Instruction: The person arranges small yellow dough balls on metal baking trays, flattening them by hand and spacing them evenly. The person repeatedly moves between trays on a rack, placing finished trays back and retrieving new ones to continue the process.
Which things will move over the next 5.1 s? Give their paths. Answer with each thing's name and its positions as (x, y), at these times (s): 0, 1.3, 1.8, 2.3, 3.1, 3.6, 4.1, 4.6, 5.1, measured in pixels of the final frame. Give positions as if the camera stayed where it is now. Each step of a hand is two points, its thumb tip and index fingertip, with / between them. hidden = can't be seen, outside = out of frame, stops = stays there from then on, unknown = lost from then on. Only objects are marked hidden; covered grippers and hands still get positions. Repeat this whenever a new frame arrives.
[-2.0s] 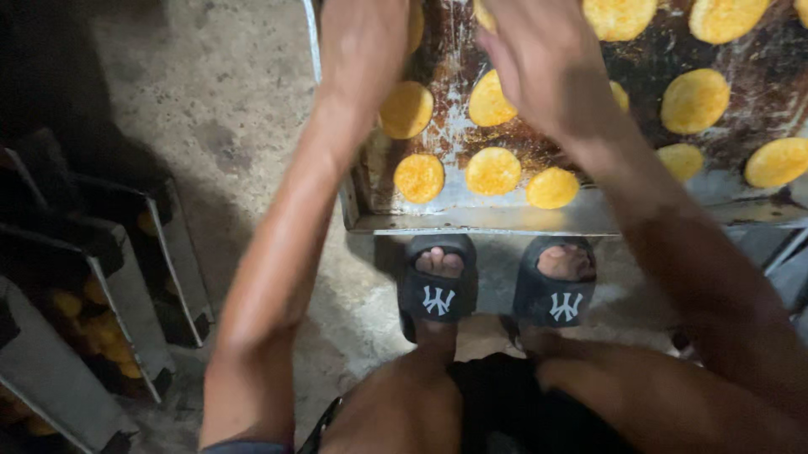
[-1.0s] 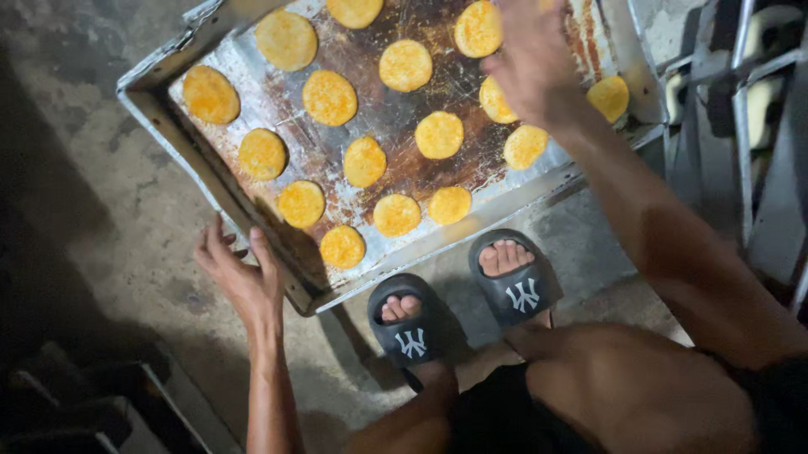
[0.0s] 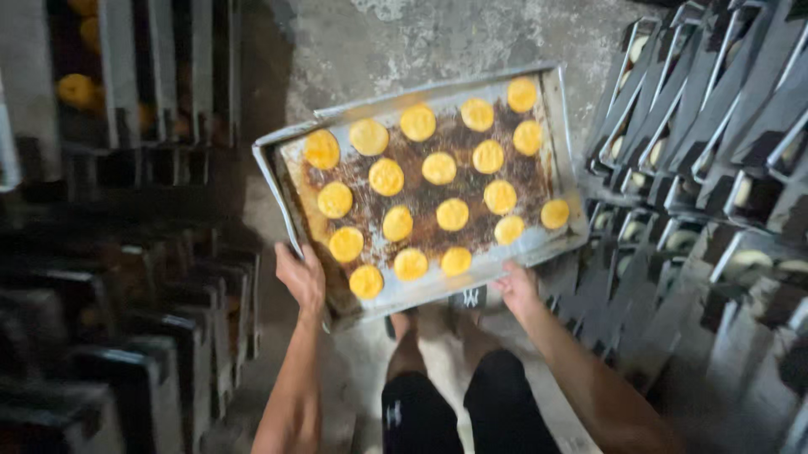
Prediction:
metal baking tray with flattened dough: (423, 192) (399, 74) (421, 78) (427, 137) (456, 133) (518, 136) (450, 175) (437, 195) (437, 195)
left hand: (300, 230)/(294, 235) (257, 166)/(249, 171) (275, 163)/(269, 166) (298, 231)/(279, 229) (374, 360)/(360, 351) (402, 382)/(395, 375) (384, 445)/(379, 439) (392, 415)/(388, 409) (393, 426)/(394, 420)
right hand: (505, 252)/(503, 245) (483, 157)/(480, 148) (497, 163)/(496, 150) (580, 203)/(583, 206) (589, 154)/(593, 136) (535, 169)/(523, 160) (526, 175)/(516, 162) (524, 223)/(535, 182) (434, 351)/(426, 342)

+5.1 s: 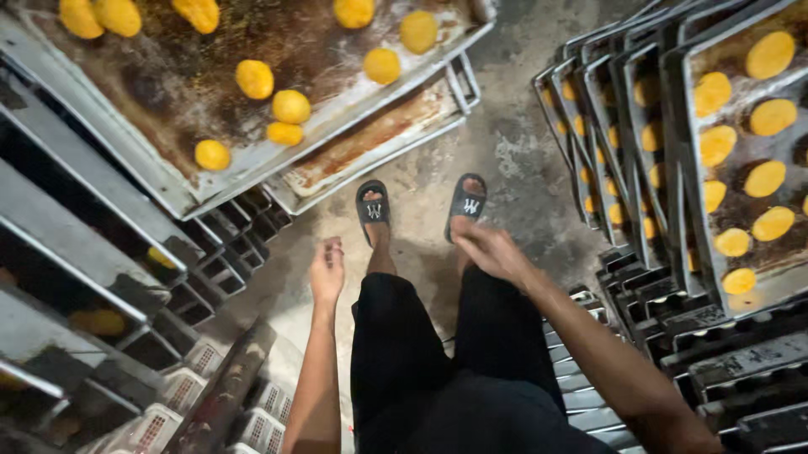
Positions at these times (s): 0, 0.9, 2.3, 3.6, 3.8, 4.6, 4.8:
stained metal baking tray with dough balls: (240, 63) (300, 73) (628, 133) (594, 157) stops
yellow dough ball: (212, 155) (212, 155) (212, 155) (515, 108) (538, 107) (531, 117) (531, 117)
yellow dough ball: (254, 78) (254, 78) (254, 78) (635, 179) (640, 181) (627, 189) (634, 135)
yellow dough ball: (284, 132) (284, 132) (284, 132) (284, 132) (284, 132) (284, 132) (529, 197)
left hand: (336, 248)/(337, 244) (303, 240)/(313, 232) (543, 59)/(550, 29) (544, 124)/(574, 101) (573, 123)/(606, 91) (578, 164)/(603, 136) (557, 199)/(580, 183)
right hand: (463, 240)/(459, 226) (479, 136)/(474, 110) (565, 230)/(573, 216) (617, 188)/(641, 172) (618, 189)/(642, 184) (629, 147)/(666, 133) (622, 144)/(646, 139)

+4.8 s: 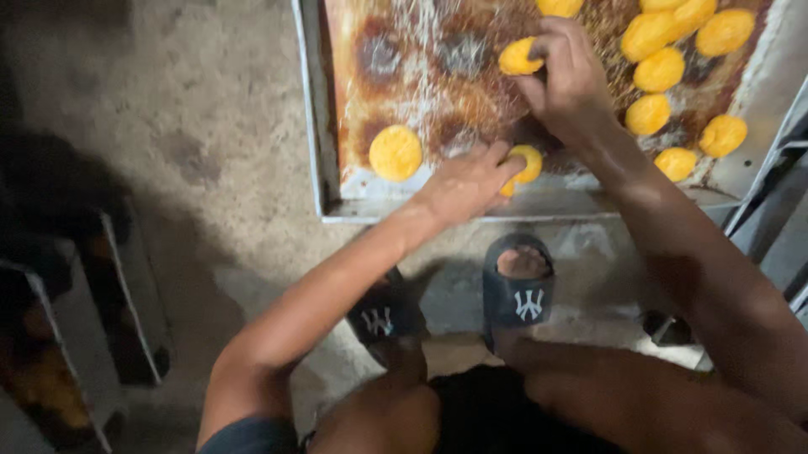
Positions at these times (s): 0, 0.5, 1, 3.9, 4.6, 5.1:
yellow dough ball: (505, 184) (447, 70) (453, 97) hidden (376, 105) (404, 104)
yellow dough ball: (525, 163) (525, 163) (525, 163) (525, 163) (525, 163) (500, 135)
left hand: (504, 212)/(515, 169) (426, 8)/outside (475, 8)/outside (395, 124)/(393, 75) (397, 155)/(384, 102) (513, 135)/(515, 113)
right hand: (517, 82)/(538, 51) (492, 28)/outside (487, 11)/outside (467, 135)/(460, 109) (375, 38)/(375, 19) (541, 25)/(557, 1)

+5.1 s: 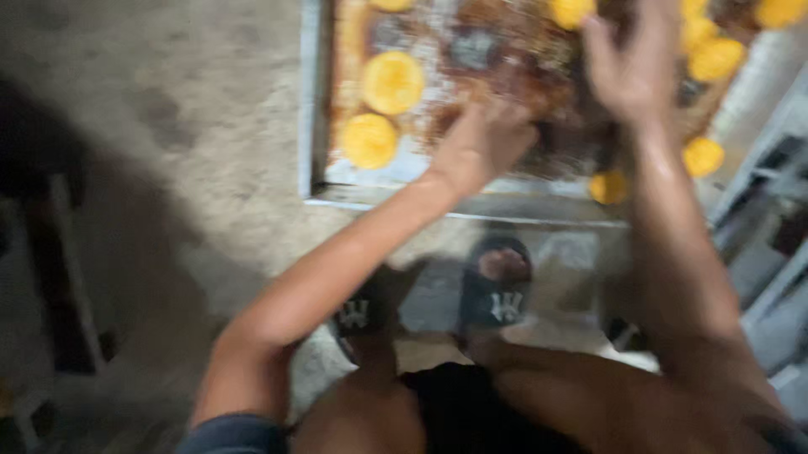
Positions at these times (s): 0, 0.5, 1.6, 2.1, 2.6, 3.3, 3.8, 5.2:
yellow dough ball: (511, 136) hidden (501, 171) stops
yellow dough ball: hidden (601, 101) (488, 123) stops
yellow dough ball: hidden hidden hidden (563, 108) (558, 111) (491, 35) (511, 30) (529, 33)
left hand: (529, 136)/(533, 115) (584, 116)/(608, 53) unknown
right hand: (573, 28)/(591, 6) (610, 79)/(641, 37) (560, 49)/outside (597, 42)/outside (588, 49)/outside outside (504, 55)/outside (565, 186)/(582, 142)

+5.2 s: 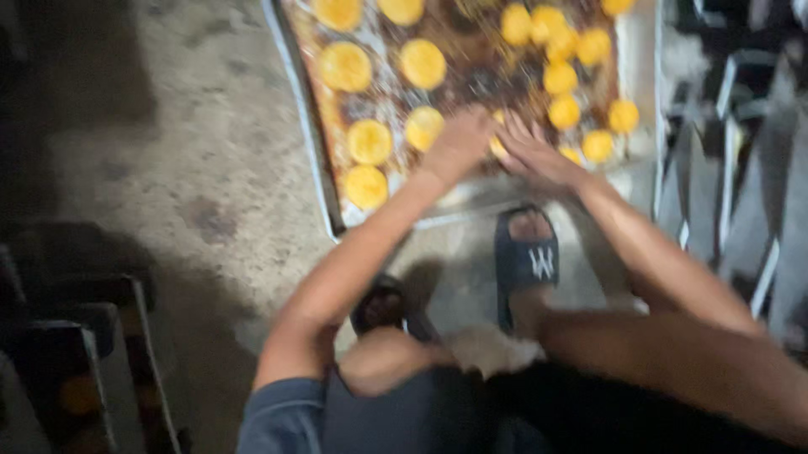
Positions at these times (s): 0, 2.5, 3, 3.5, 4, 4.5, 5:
yellow dough ball: hidden hidden (532, 40) (499, 62) stops
left hand: (487, 145)/(490, 133) (491, 32)/(501, 9) (514, 71)/(526, 49) (422, 21)/outside (447, 15)/outside (443, 56)/(438, 19) (446, 50)/outside
right hand: (505, 148)/(503, 115) (524, 90)/(533, 46) (558, 5)/outside (476, 65)/(502, 22) (491, 20)/outside (499, 46)/(504, 13) (573, 82)/(580, 56)

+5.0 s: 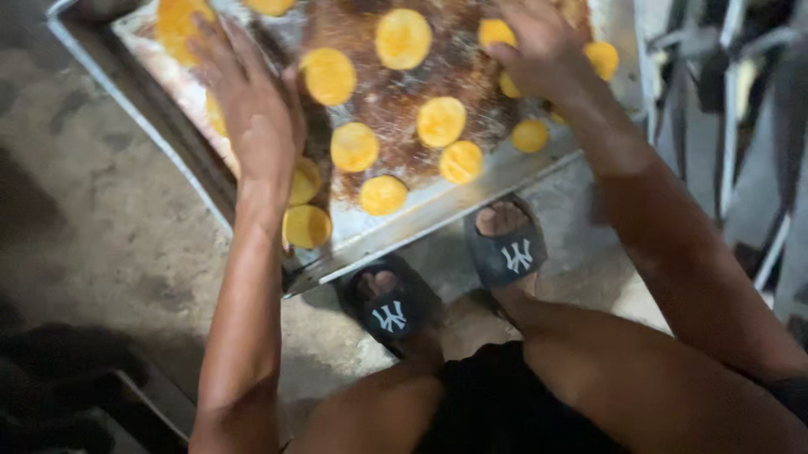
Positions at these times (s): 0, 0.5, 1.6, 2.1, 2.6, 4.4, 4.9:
yellow dough ball: (511, 83) (511, 83) (475, 62) (472, 101) stops
left hand: (306, 77)/(257, 20) (455, 76)/(469, 27) (458, 62)/(470, 32) (445, 61)/(451, 42) outside (388, 1)/outside unknown
right hand: (496, 52)/(497, 12) outside outside outside outside unknown

